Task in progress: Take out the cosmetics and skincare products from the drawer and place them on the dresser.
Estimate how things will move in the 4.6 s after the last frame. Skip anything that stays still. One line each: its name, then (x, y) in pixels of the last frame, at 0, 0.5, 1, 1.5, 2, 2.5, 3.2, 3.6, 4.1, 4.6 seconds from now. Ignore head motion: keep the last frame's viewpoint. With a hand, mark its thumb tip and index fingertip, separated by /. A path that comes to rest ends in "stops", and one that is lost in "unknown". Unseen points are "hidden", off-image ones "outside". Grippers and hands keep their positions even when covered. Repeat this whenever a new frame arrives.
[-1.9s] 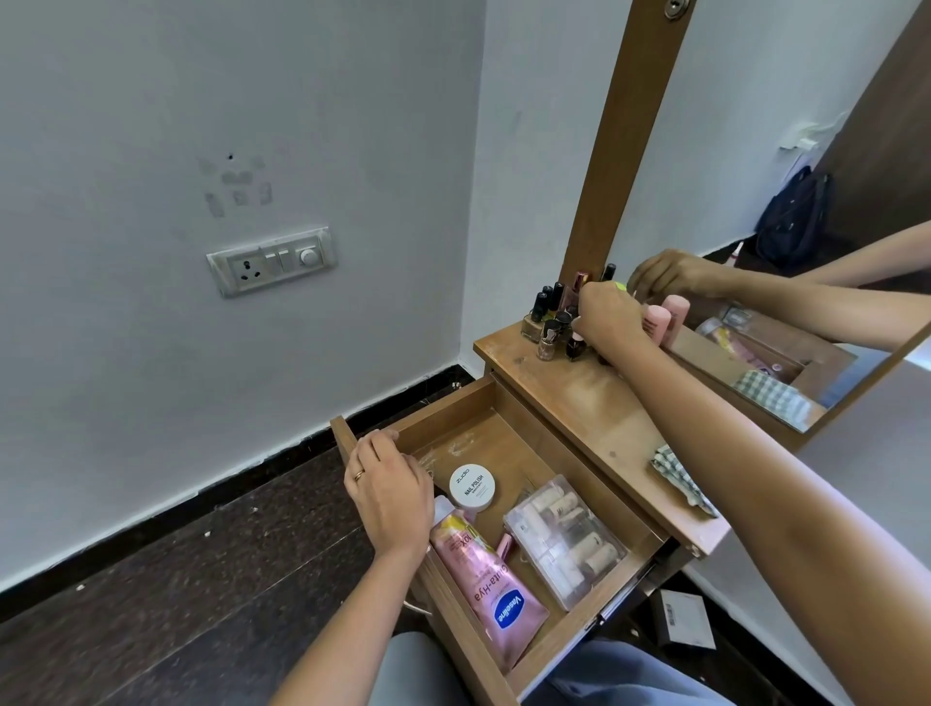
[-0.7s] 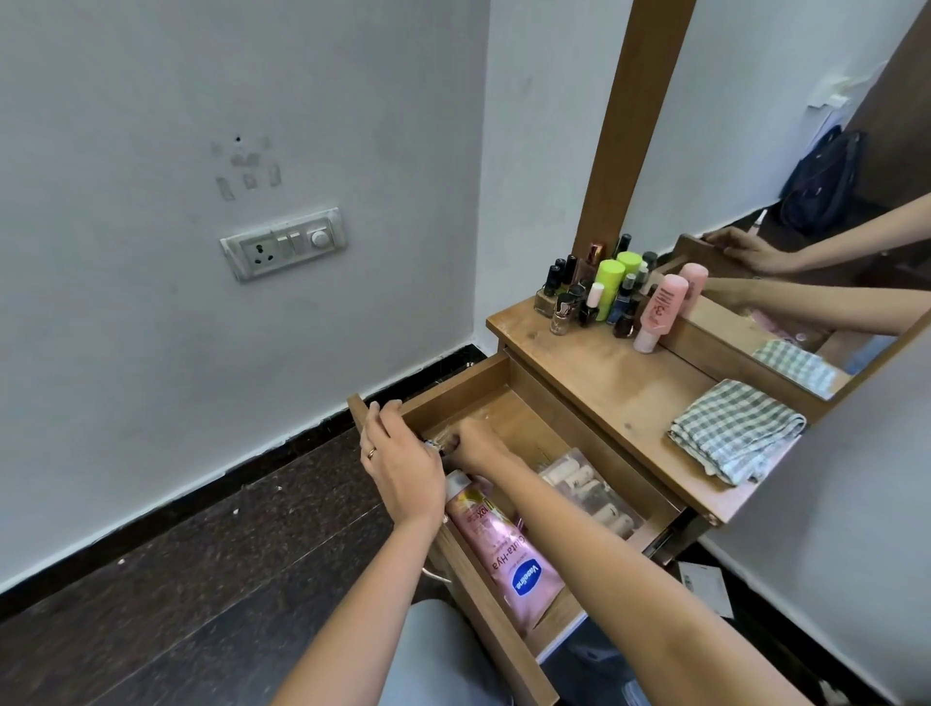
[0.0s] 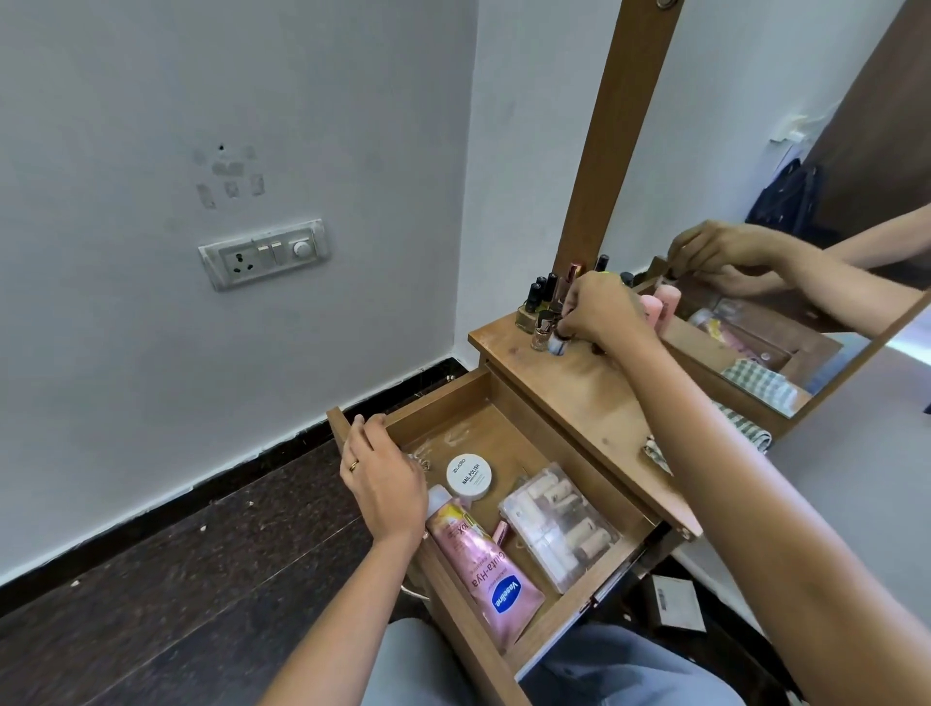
small tan bottle with black cap: hidden hidden hidden (392, 447) (416, 428) (578, 338) (583, 329) stops
left hand: (398, 459)/(386, 425) (400, 456)/(386, 425) (389, 459)/(374, 423) (379, 466)/(363, 431) stops
right hand: (569, 326)/(567, 319) (573, 330)/(567, 319) (471, 390)/(460, 393) (396, 464)/(387, 445) (407, 436)/(409, 429) (583, 332)/(578, 323) (607, 315)/(604, 312) (579, 312)/(573, 308) (453, 499)/(444, 482) (456, 458)/(461, 449)

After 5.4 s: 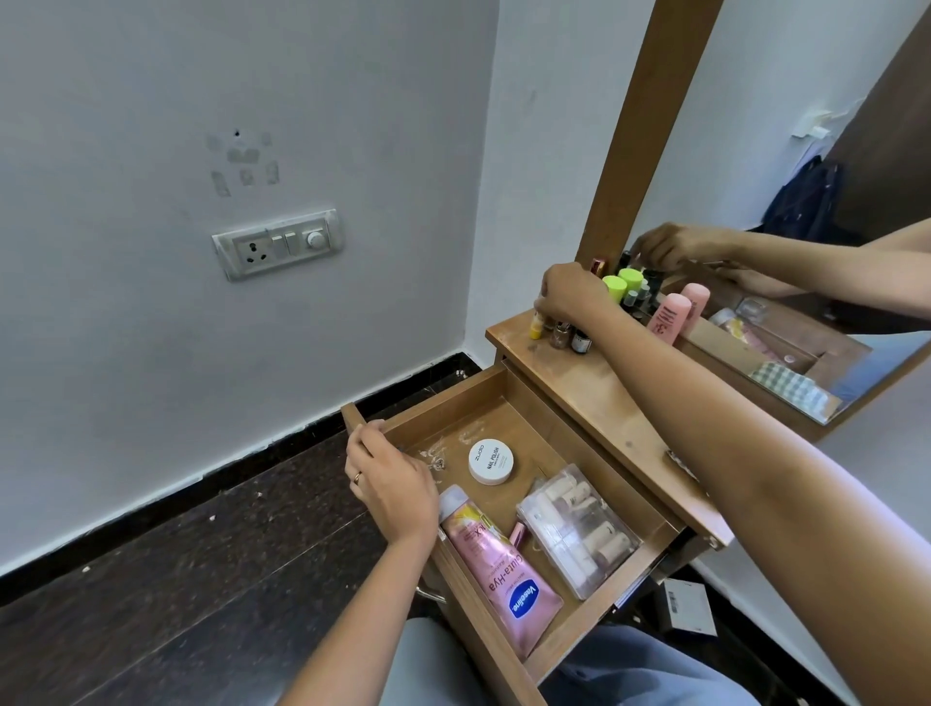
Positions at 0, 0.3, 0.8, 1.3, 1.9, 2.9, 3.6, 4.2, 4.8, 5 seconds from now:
pink Vaseline lotion tube: (499, 569) (499, 569) (499, 569) (505, 575) (519, 570) stops
clear perfume bottle with pink cap: (516, 537) (516, 537) (516, 537) (516, 537) (516, 537) (516, 537) (516, 537) (516, 537) (509, 517) (506, 511)
pink lip balm tube with red base: hidden hidden hidden hidden (455, 504) (540, 338) (608, 335) (601, 335) stops
right hand: (545, 301)/(550, 291) (547, 302)/(551, 290) (474, 472)/(464, 472) (456, 495)/(460, 504) (468, 482)/(466, 452) (533, 338)/(535, 333) (626, 305)/(619, 300) (623, 307)/(623, 299) (524, 516)/(501, 488) (522, 514)/(501, 494)

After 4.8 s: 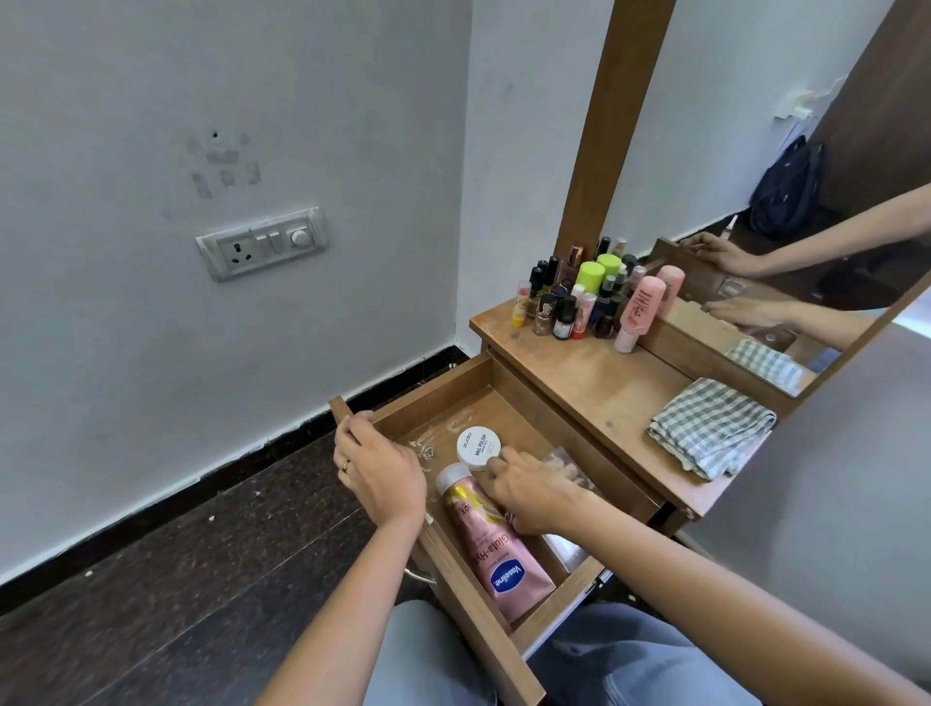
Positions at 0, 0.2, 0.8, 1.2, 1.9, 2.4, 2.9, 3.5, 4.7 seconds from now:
clear perfume bottle with pink cap: (499, 500) (496, 495) (486, 476) (501, 443) (593, 328) (588, 326) stops
lip balm tube with blue base: hidden hidden hidden hidden hidden hidden hidden (391, 445) (533, 322)
left hand: (385, 447)/(375, 421) (387, 446)/(377, 421) (386, 446)/(377, 422) (386, 445)/(376, 421) (388, 446)/(375, 422) (385, 444)/(377, 422) (373, 442)/(365, 416) (366, 444)/(357, 420) (404, 431)/(379, 418)
right hand: (511, 498)/(488, 472) (509, 497)/(489, 479) (493, 473)/(493, 458) (499, 447)/(501, 438) (586, 317)/(590, 314) (575, 343)/(588, 328) (560, 348)/(573, 331) (423, 459)/(415, 463) (548, 309)/(537, 301)

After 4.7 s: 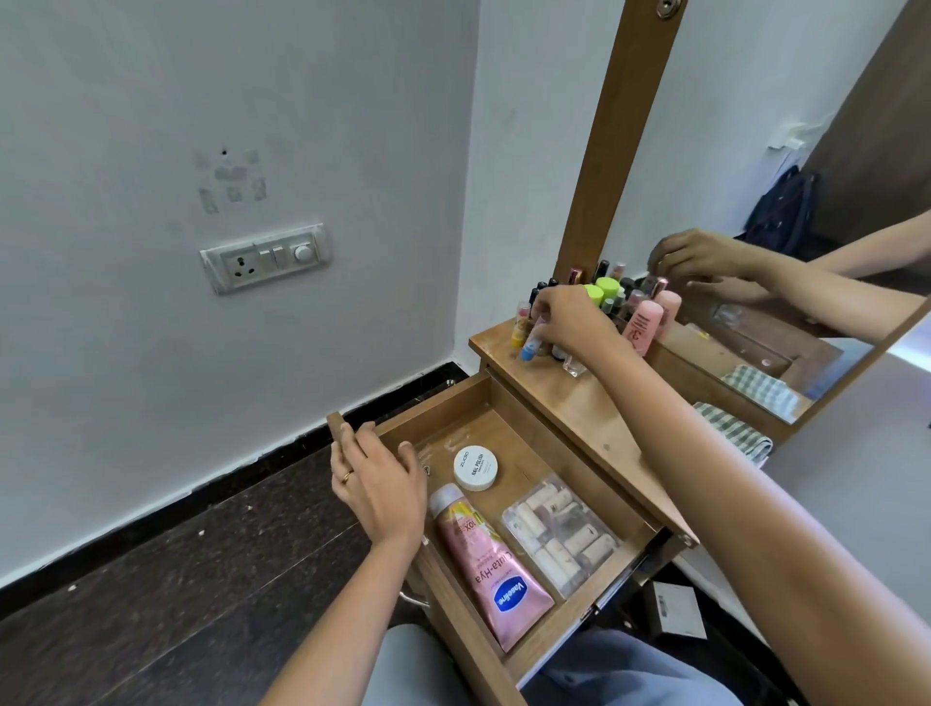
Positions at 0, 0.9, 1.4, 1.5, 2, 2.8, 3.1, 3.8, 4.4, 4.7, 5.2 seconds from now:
pink Vaseline lotion tube: (490, 565) (490, 565) (490, 565) (490, 565) (490, 565) (490, 565) (466, 559) (480, 478) (496, 290) stops
round white jar: (474, 467) (474, 467) (469, 471) (469, 472) (527, 374) (538, 371) stops
right hand: (547, 330)/(536, 322) (522, 329)/(511, 321) (495, 486)/(455, 444) (484, 483)/(458, 443) (520, 386)/(542, 354) (479, 500)/(492, 476) (466, 576)/(483, 518) (486, 455)/(487, 436) (507, 238)/(506, 239) (517, 235)/(513, 236) (520, 241)/(516, 232)

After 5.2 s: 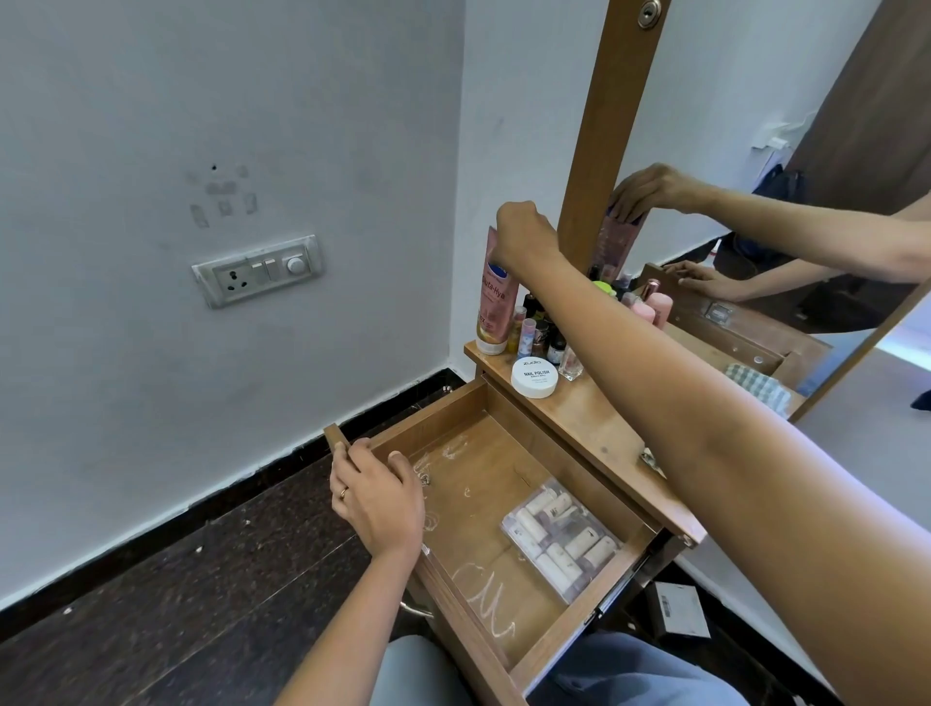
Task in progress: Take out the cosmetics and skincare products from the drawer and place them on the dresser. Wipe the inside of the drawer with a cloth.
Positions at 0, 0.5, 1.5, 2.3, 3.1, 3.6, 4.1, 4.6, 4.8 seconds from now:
clear plastic box of press-on nails: (561, 539) (561, 539) (569, 539) (617, 434) (606, 415) stops
green checked cloth: (652, 460) (652, 460) (652, 460) (652, 460) (652, 460) (844, 480) (909, 609) (602, 522) (582, 519)
left hand: (393, 458)/(373, 448) (393, 457)/(373, 447) (389, 457)/(371, 451) (389, 458)/(370, 452) (390, 459)/(370, 452) (390, 459)/(370, 452) (390, 457)/(369, 450) (387, 450)/(356, 438) (385, 440)/(354, 426)
right hand: (512, 249)/(508, 240) (500, 471)/(485, 450) (551, 495)/(530, 476) (626, 403)/(623, 414) (623, 383)/(626, 391) (649, 447)/(686, 444) (699, 505)/(685, 491) (560, 521)/(553, 486) (534, 556)/(554, 496)

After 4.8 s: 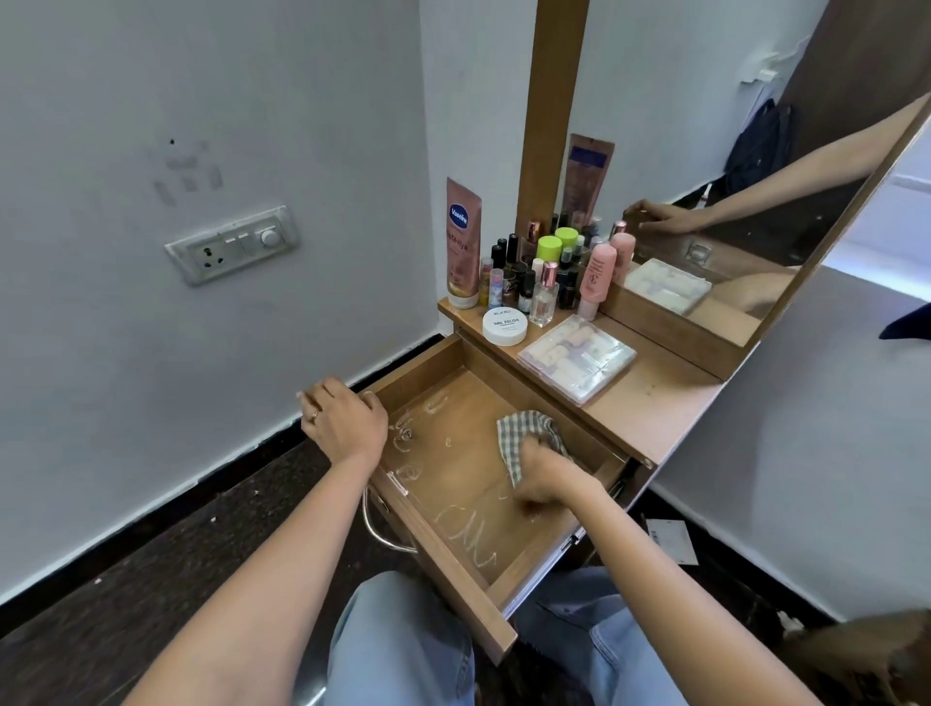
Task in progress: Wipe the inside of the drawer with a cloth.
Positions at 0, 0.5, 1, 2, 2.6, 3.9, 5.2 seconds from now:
green checked cloth: (525, 440) (500, 432) (497, 431) (445, 381) (438, 384) (458, 403) (401, 453)
left hand: (363, 396)/(334, 386) (360, 390)/(330, 382) (351, 385)/(326, 386) (349, 386)/(334, 389) (348, 386)/(335, 389) (342, 383)/(335, 383) (333, 380)/(321, 373)
right hand: (512, 493)/(531, 439) (505, 474)/(518, 429) (509, 477)/(518, 437) (460, 408)/(449, 379) (460, 413)/(440, 380) (488, 417)/(469, 395) (433, 467)/(399, 460)

